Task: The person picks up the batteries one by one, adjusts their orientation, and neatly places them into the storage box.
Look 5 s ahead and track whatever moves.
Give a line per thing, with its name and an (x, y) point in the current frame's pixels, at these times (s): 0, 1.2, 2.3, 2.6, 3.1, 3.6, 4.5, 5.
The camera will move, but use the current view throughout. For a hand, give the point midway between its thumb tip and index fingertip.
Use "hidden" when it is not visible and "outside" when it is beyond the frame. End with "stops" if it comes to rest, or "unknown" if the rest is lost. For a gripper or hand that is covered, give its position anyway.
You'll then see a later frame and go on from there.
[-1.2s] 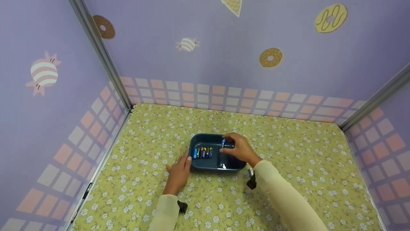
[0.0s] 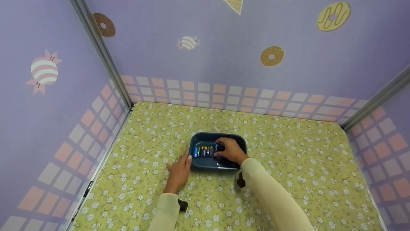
right hand: (212, 146) (210, 150) (233, 135) (245, 136) (253, 148) (251, 160) (248, 171) (249, 172)

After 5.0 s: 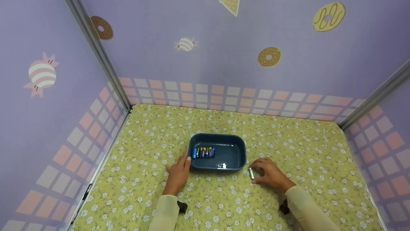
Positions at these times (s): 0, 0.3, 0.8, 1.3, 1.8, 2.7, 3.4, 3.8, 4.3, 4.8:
silver-white battery: (251, 173) (252, 173) (253, 168) (254, 162) (251, 155) (234, 144) (221, 144) (218, 147) (216, 149) (216, 151)
right hand: (248, 172) (248, 171) (249, 167) (249, 160) (247, 153) (231, 143) (218, 143) (215, 146) (213, 148) (213, 150)

